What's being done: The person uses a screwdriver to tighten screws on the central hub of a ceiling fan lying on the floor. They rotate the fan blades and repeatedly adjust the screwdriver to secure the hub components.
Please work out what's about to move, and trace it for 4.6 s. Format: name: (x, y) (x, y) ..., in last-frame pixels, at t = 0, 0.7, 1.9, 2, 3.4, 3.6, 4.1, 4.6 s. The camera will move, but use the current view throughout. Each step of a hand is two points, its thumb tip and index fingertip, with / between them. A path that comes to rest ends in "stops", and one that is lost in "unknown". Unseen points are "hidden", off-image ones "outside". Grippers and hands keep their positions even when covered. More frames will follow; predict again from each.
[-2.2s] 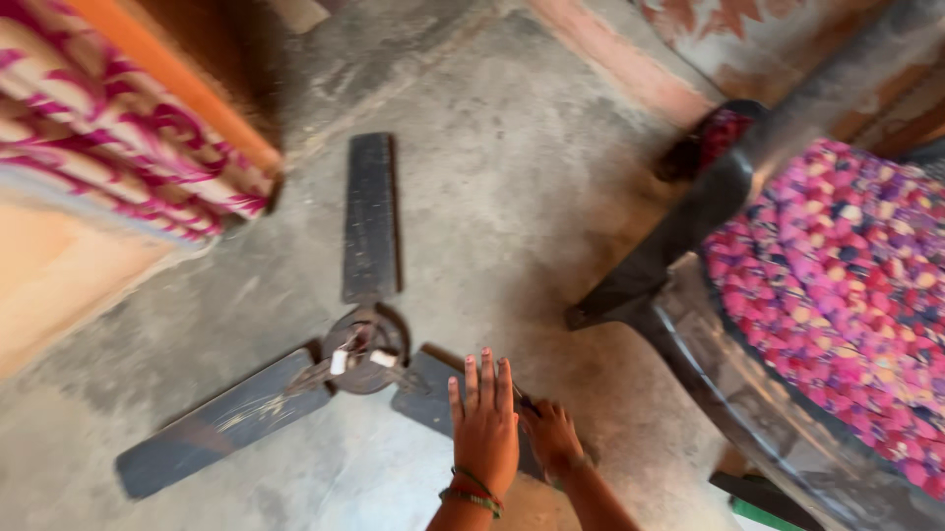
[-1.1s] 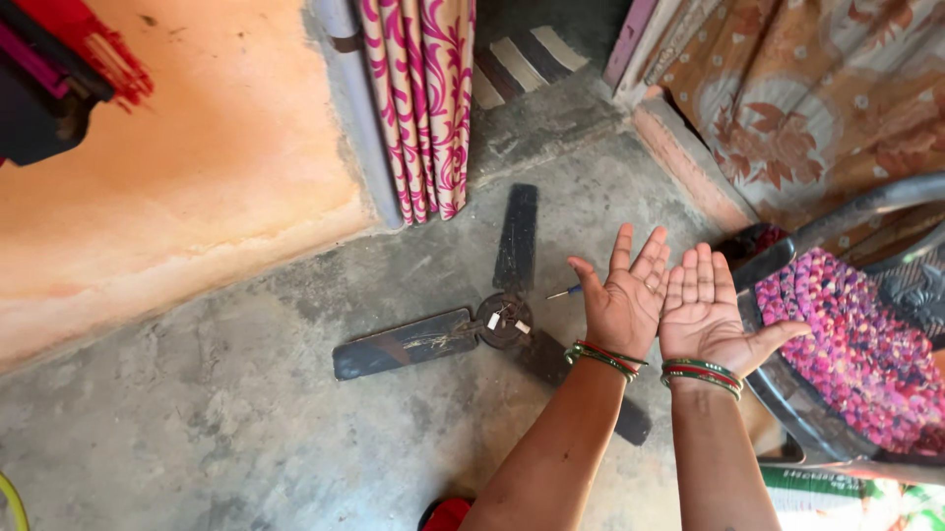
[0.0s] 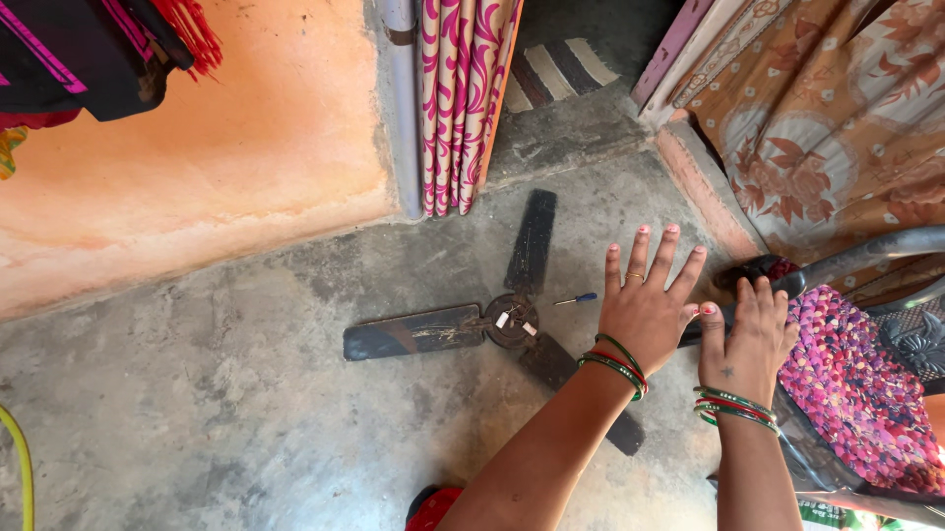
left hand: (698, 307)/(700, 248) (698, 314)/(694, 254) (668, 327)/(655, 264) (662, 330)/(660, 267) (581, 261)/(612, 219) (562, 241)/(589, 198) (527, 206)/(553, 171) (504, 206)/(533, 180)
right hand: (709, 306)/(744, 281) (718, 318)/(749, 296) (704, 332)/(722, 311) (672, 332)/(707, 305) (599, 275)/(621, 233) (584, 253)/(600, 211) (557, 224)/(567, 184) (541, 229)/(546, 193)

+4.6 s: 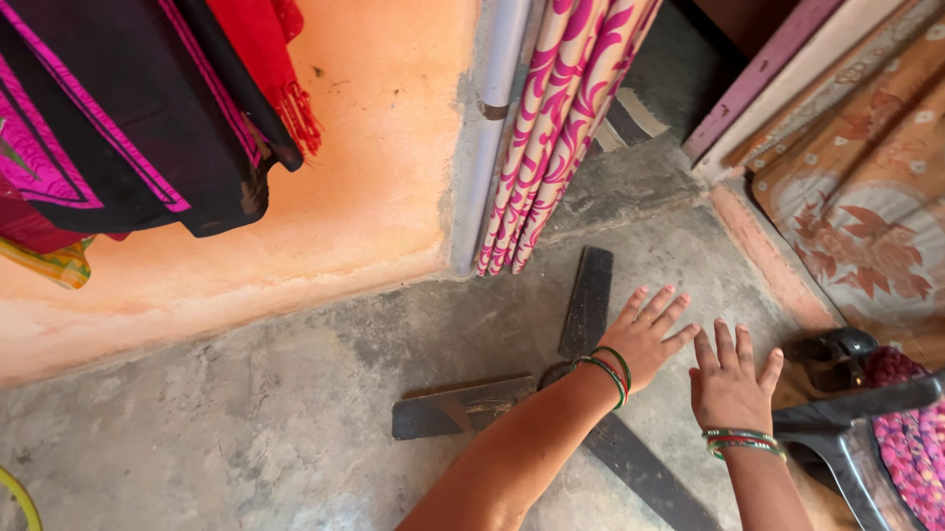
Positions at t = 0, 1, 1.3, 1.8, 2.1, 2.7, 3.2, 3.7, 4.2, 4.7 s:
left hand: (658, 348)/(695, 322) (670, 354)/(673, 308) (626, 375)/(636, 335) (561, 413)/(554, 350) (549, 426)/(556, 355) (532, 381)/(527, 341) (525, 383)/(528, 349) (530, 370)/(536, 349) (524, 388)/(528, 360) (527, 398)/(534, 370)
right hand: (695, 371)/(701, 330) (672, 351)/(695, 322) (647, 374)/(668, 349) (591, 392)/(606, 363) (558, 384)/(569, 351) (542, 372)/(560, 343) (531, 375)/(544, 349) (532, 370)/(540, 347) (528, 375)/(539, 355) (533, 383)/(544, 362)

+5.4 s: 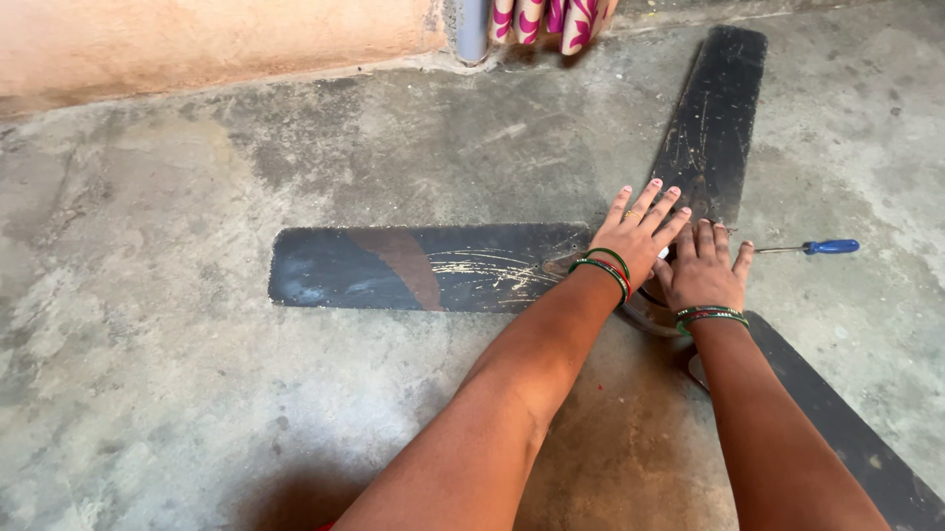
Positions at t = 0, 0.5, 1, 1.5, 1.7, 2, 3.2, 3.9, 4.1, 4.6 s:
blue-handled screwdriver: (808, 248) (808, 248) (808, 248) (808, 248) (808, 248) (808, 248) (806, 242) (682, 225) (646, 238) (616, 238)
left hand: (656, 262)/(687, 207) (653, 262)/(684, 207) (671, 269)/(715, 214) (798, 251)/(845, 207) (802, 248)/(846, 211) (791, 249)/(838, 204) (778, 256)/(806, 214) (625, 267)/(610, 227) (627, 263)/(606, 229) (612, 263)/(598, 250)
right hand: (655, 259)/(689, 220) (655, 257)/(688, 215) (692, 248)/(726, 205) (778, 259)/(813, 228) (779, 264)/(806, 238) (753, 272)/(773, 230) (795, 263)/(818, 252) (672, 257)/(675, 229) (640, 276)/(638, 254) (624, 275)/(612, 259)

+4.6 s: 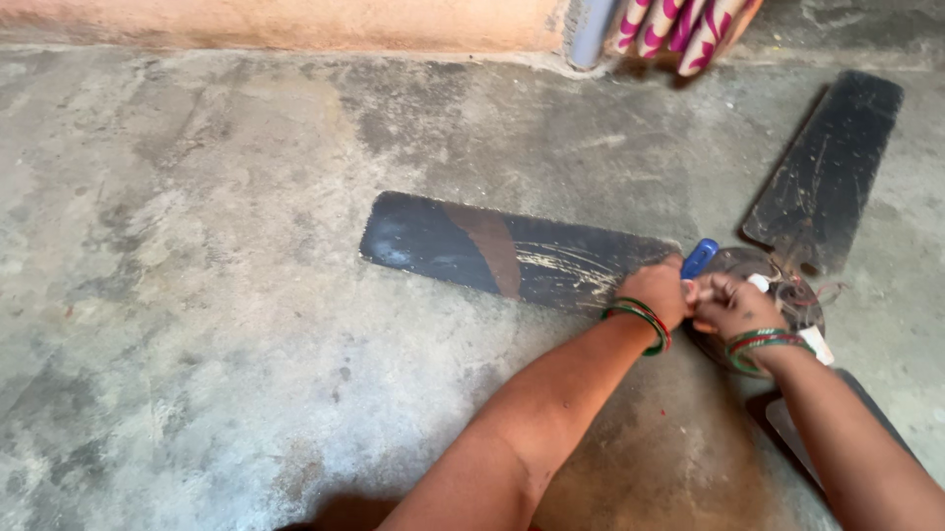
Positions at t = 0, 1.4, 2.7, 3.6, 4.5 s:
blue-handled screwdriver: (694, 267) (769, 325) (938, 356) (913, 372) (880, 345)
left hand: (687, 290)/(673, 275) (675, 352)/(697, 297) (779, 365)/(810, 337) (799, 346)/(842, 318) (810, 310)/(844, 268)
right hand: (694, 306)/(685, 288) (790, 341)/(801, 331) outside (914, 399)/(911, 380) (854, 362)/(866, 361)

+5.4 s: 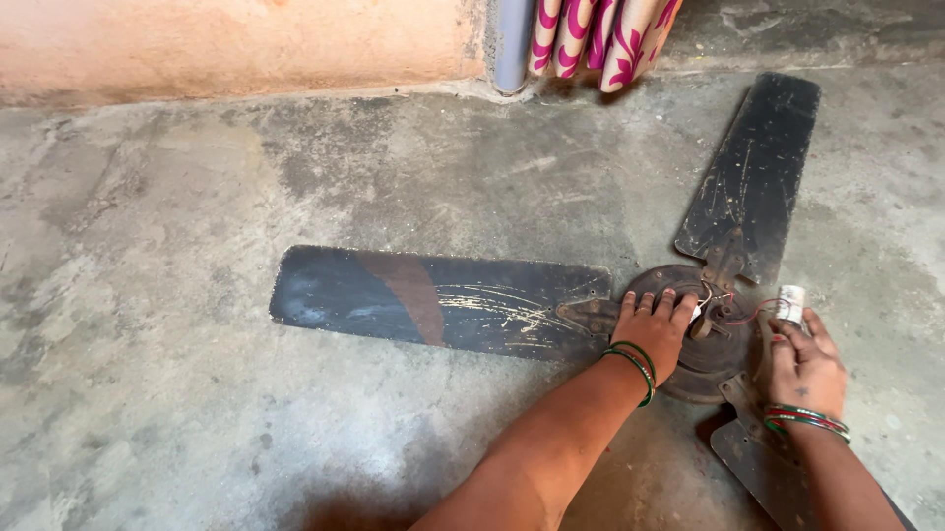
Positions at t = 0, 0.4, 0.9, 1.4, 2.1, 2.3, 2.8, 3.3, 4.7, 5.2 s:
blue-handled screwdriver: hidden hidden hidden hidden hidden (811, 339) (811, 339) (811, 339) (848, 349) (866, 363)
white cylindrical capacitor: (790, 305) (757, 273) (716, 271) (692, 290) (702, 254) stops
left hand: (669, 333)/(690, 290) (659, 344)/(673, 295) (649, 358)/(671, 302) (652, 355)/(672, 301) (649, 376)/(674, 326) (652, 379)/(679, 336) (673, 401)/(709, 361) (727, 393)/(758, 358) (735, 382)/(749, 347) (721, 383)/(739, 349)
right hand: (781, 342)/(776, 322) (744, 312)/(744, 303) (715, 315)/(720, 298) (705, 328)/(709, 314) (714, 377)/(719, 314) (737, 395)/(735, 338) (803, 425)/(803, 388) (797, 393)/(791, 366) (815, 365)/(831, 360) (896, 383)/(897, 371)

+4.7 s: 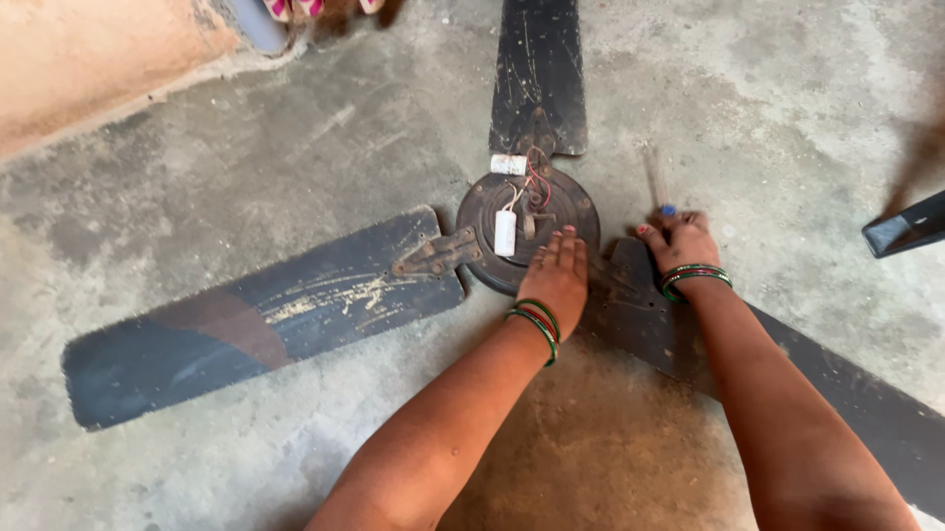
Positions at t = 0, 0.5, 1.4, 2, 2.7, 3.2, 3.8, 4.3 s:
blue-handled screwdriver: (663, 201) (664, 218) (635, 233) (608, 227) (592, 244) (597, 243) (589, 247) (614, 220)
left hand: (575, 278)/(577, 238) (565, 284)/(571, 242) (573, 273)/(585, 229) (570, 271)/(581, 205) (549, 301)/(553, 224) (552, 292)/(547, 246) (568, 287)/(568, 252) (566, 277)/(565, 246)
right hand: (640, 229)/(655, 216) (689, 229)/(689, 215) (645, 235)/(655, 226) (620, 228)/(639, 206) (605, 245)/(620, 229) (609, 242)/(623, 225) (599, 245)/(616, 217) (630, 217)/(632, 198)

